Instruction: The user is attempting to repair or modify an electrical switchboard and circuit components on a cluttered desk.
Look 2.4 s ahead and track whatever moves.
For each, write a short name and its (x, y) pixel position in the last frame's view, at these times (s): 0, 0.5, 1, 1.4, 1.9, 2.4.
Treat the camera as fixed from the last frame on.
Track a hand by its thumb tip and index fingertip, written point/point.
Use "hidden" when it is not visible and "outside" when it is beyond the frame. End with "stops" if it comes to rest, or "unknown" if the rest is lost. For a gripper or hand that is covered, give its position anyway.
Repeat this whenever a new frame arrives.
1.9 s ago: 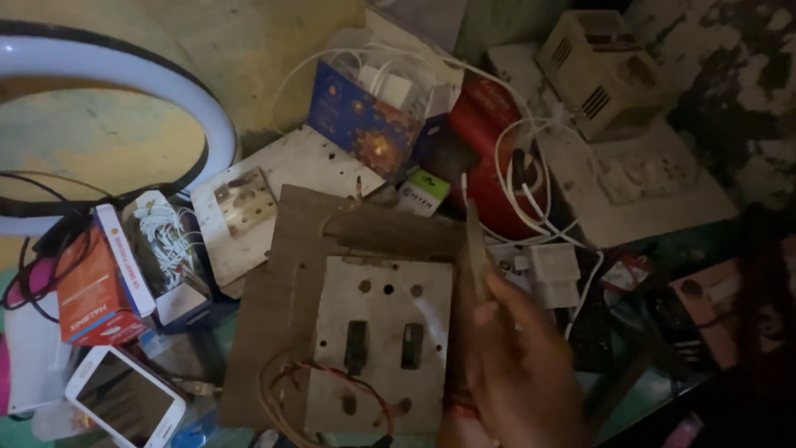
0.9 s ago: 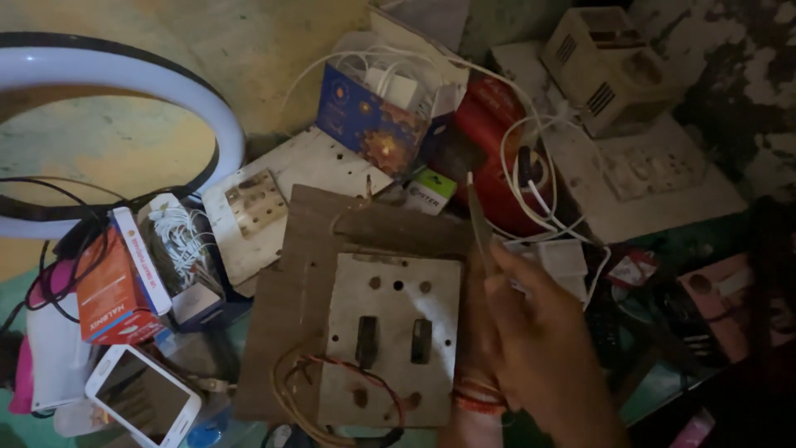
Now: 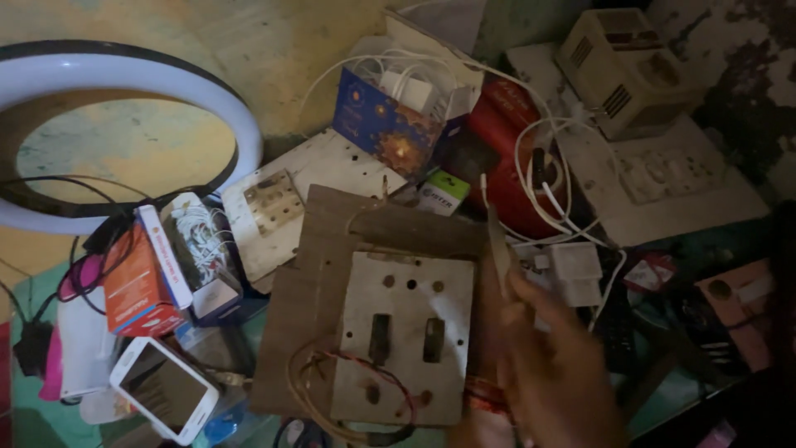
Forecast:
knife with a pale handle: (501, 261) (497, 251) (502, 252) (484, 265) (575, 248) (568, 262)
wire with a yellow end: hidden hidden hidden hidden (509, 267) (520, 296)
left hand: (453, 334)/(459, 309) (450, 337)/(456, 315) (483, 317)/(487, 295) (528, 293)/(531, 271) (510, 282)/(518, 263) (517, 299)/(494, 259)
right hand: (506, 304)/(508, 282) (500, 291)/(497, 262) (507, 291)/(505, 265) (488, 301)/(488, 277) (572, 294)/(578, 279) (587, 319)/(584, 270)

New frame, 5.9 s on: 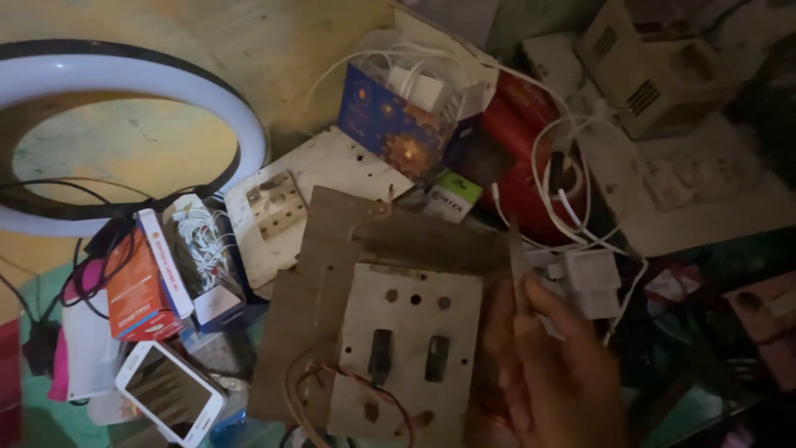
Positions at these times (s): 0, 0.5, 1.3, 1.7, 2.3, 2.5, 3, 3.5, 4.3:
knife with a pale handle: (519, 276) (525, 264) (529, 270) (598, 239) (536, 251) (699, 250) (666, 215) (551, 276) (580, 291)
wire with a yellow end: hidden hidden hidden (520, 277) hidden hidden hidden (508, 289) (512, 283)
right hand: (529, 325)/(531, 294) (535, 294)/(529, 270) (576, 288)/(533, 258) (566, 286)/(565, 281) (535, 277)/(542, 278) (547, 269)/(564, 251) (592, 259)/(566, 256) (608, 326)/(585, 291) (575, 328)/(577, 292)

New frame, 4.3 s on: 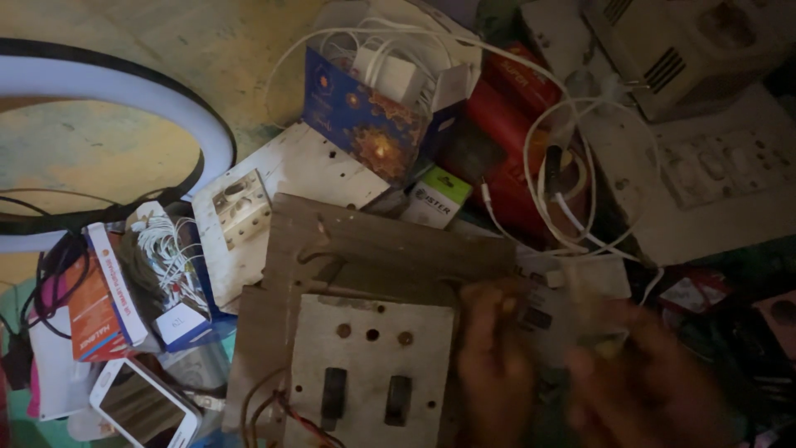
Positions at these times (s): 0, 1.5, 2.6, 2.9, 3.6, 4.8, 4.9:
knife with a pale handle: (587, 311) (542, 289) (548, 303) (617, 306) (537, 287) (534, 286) (541, 298)
wire with a yellow end: (507, 304) hidden hidden (529, 308) (516, 307) (504, 314) (506, 314)
right hand: (577, 355)/(584, 311) (589, 365)/(580, 319) (548, 339)/(548, 302) (636, 382)/(618, 340) (594, 372)/(583, 328) (580, 358)/(576, 350) (578, 375)/(573, 359)

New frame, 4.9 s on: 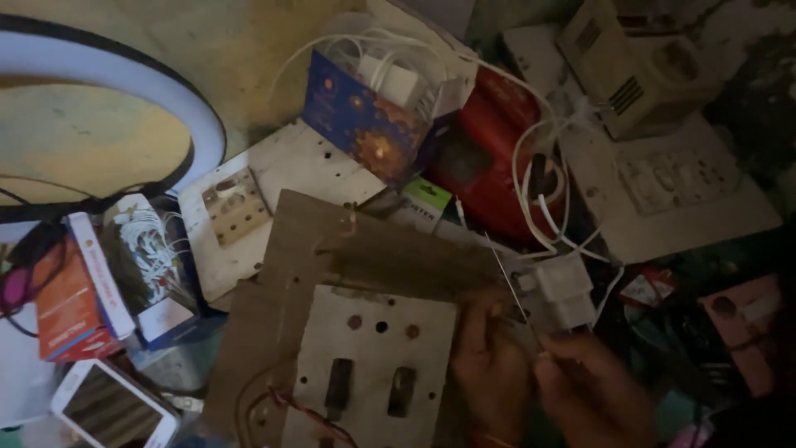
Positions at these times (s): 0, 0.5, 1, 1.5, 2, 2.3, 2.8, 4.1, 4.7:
knife with a pale handle: (517, 299) (513, 297) (500, 283) (496, 273) (508, 281) (530, 301) (513, 294) (494, 300) (490, 299)
left hand: (494, 322)/(500, 301) (486, 319)/(492, 296) (488, 313)/(493, 294) (493, 312)/(495, 291) (490, 319)/(487, 300) (494, 323)/(498, 299) (488, 322)/(497, 302) (488, 318)/(499, 313) (492, 326)/(499, 323)
right hand: (554, 368)/(549, 354) (541, 354)/(536, 332) (527, 335)/(527, 327) (519, 316)/(513, 314) (522, 313)/(527, 317) (549, 348)/(544, 334) (537, 353)/(535, 337) (529, 348)/(523, 339) (519, 349)/(513, 333)

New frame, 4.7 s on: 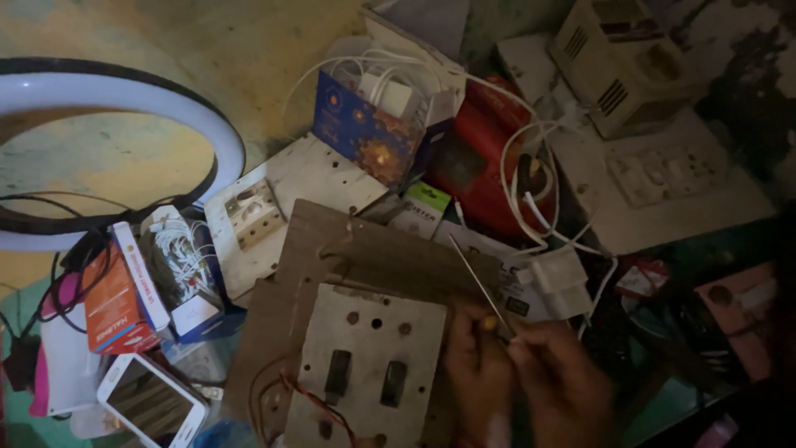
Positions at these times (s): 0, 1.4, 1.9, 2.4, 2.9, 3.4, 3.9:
knife with a pale handle: (490, 301) (498, 292) (500, 299) (497, 308) (477, 289) (571, 285) (552, 277)
right hand: (518, 350)/(513, 334) (520, 336)/(525, 331) (534, 358)/(530, 339) (531, 363)/(527, 348) (507, 332)/(504, 323) (529, 319)/(533, 303) (518, 318)/(520, 308)

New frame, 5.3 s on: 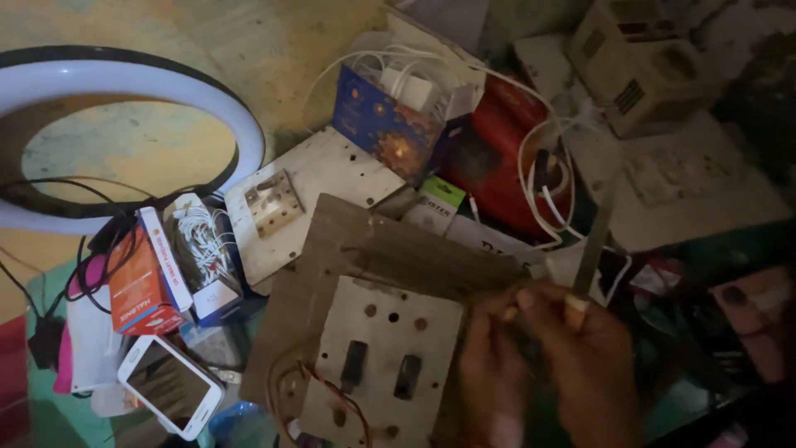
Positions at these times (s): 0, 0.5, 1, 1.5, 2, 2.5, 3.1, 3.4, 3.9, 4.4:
knife with a pale handle: (590, 261) (604, 269) (553, 291) (520, 322) (511, 324) (490, 319) (488, 318) (494, 319) (489, 321) (478, 310)
wire with a yellow end: (509, 314) (512, 314) (500, 312) (500, 329) (496, 338) (497, 339) (491, 339) (497, 341) (491, 342) (495, 335)
wooden switchboard with two black switches: (363, 341) (366, 347) (358, 352) (355, 361) (349, 365) (358, 364) (353, 365) (358, 366) (355, 367) (362, 360)
left hand: (499, 320)/(514, 298) (507, 310)/(517, 300) (497, 311)/(508, 300) (499, 323)/(505, 309) (501, 337)/(504, 313) (502, 339)/(505, 311) (497, 343)/(495, 320) (502, 344)/(501, 308) (492, 339)/(495, 311) (499, 339)/(507, 317)
right hand: (527, 299)/(517, 299) (557, 301)/(563, 284) (584, 322)/(564, 311) (555, 334)/(547, 319) (549, 337)/(550, 313) (535, 331)/(533, 302) (536, 335)/(530, 306) (535, 330)/(530, 304) (531, 333)/(525, 308) (527, 323)/(519, 300)

